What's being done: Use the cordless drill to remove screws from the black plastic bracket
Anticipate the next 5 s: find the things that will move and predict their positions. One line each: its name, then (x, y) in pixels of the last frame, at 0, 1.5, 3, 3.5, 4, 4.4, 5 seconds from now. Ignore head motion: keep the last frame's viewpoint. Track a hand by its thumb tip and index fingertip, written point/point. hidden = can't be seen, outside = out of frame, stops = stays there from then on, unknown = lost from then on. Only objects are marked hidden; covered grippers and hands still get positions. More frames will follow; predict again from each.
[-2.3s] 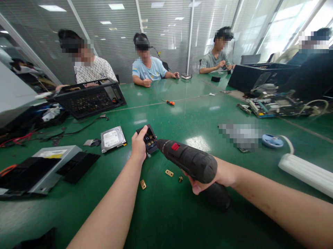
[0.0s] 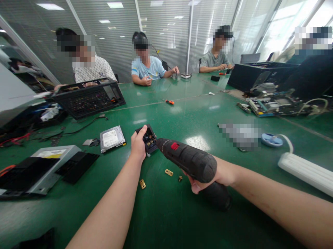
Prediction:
right hand: (195, 204)/(180, 178) (196, 203)/(183, 180) (195, 203)/(181, 180) (196, 203)/(185, 182) (196, 202)/(186, 180) (196, 194)/(185, 173) (197, 195)/(180, 170)

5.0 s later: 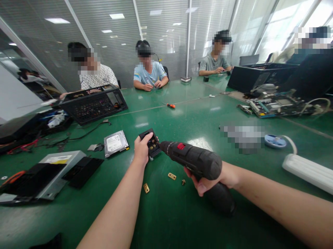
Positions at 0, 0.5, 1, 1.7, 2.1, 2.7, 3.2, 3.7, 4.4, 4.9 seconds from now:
black cordless drill: (198, 164) (197, 163) (199, 158) (207, 157) (198, 159) (195, 170) (195, 166) (192, 166) (199, 160) (194, 164)
left hand: (153, 132)/(152, 135) (153, 132)/(152, 135) (153, 132)/(150, 134) (141, 129)/(148, 135) (138, 127)/(149, 136) (141, 128)/(151, 136) stops
right hand: (200, 198)/(183, 173) (198, 199)/(173, 165) (194, 174)/(181, 159) (192, 155)/(187, 156) (192, 178)/(186, 166) (191, 187)/(188, 176) (186, 182)/(186, 173) (181, 182)/(184, 175) (180, 172)/(173, 154) (177, 183)/(170, 161)

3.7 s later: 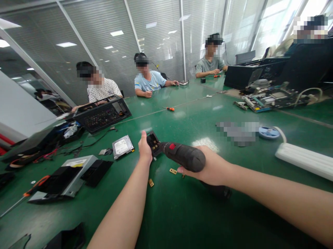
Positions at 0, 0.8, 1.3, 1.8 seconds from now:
black cordless drill: (187, 159) (193, 153) (189, 156) (192, 156)
right hand: (178, 172)/(182, 167) (176, 163)/(171, 150) (175, 173)/(169, 156) (176, 171)/(172, 159)

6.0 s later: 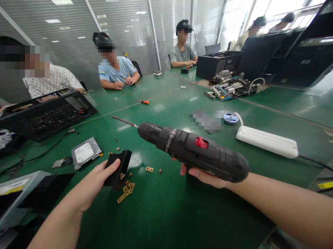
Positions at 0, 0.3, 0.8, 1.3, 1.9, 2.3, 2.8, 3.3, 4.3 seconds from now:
black cordless drill: (194, 151) (201, 151) (202, 152) (199, 151) (198, 153) (197, 154) (197, 151) (194, 143) (199, 156)
black plastic bracket: (118, 169) (134, 172) (103, 159) (117, 161) (124, 160) (122, 158) (120, 156) (115, 149) (125, 151)
left hand: (124, 157)/(125, 162) (138, 178)/(129, 174) (96, 154)/(115, 149) (115, 158)/(121, 152) (128, 158)/(123, 147) (129, 160)/(121, 148) (107, 149)/(120, 149) (103, 142)/(115, 146) (115, 144)/(126, 142)
right hand: (187, 176)/(176, 155) (190, 175)/(177, 157) (192, 177)/(176, 161) (192, 176)/(177, 152) (194, 189)/(177, 169) (199, 195)/(172, 166) (198, 187)/(172, 157) (191, 174)/(174, 155) (194, 188)/(173, 162)

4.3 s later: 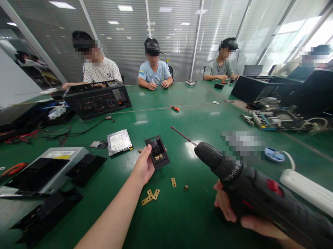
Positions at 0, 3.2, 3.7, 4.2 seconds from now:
black cordless drill: (258, 196) hidden (226, 181) (223, 171)
black plastic bracket: (157, 152) (152, 154) (157, 157) (156, 160)
left hand: (152, 144)/(158, 144) (147, 147)/(150, 146) (159, 150)/(155, 148) (152, 145)/(150, 151)

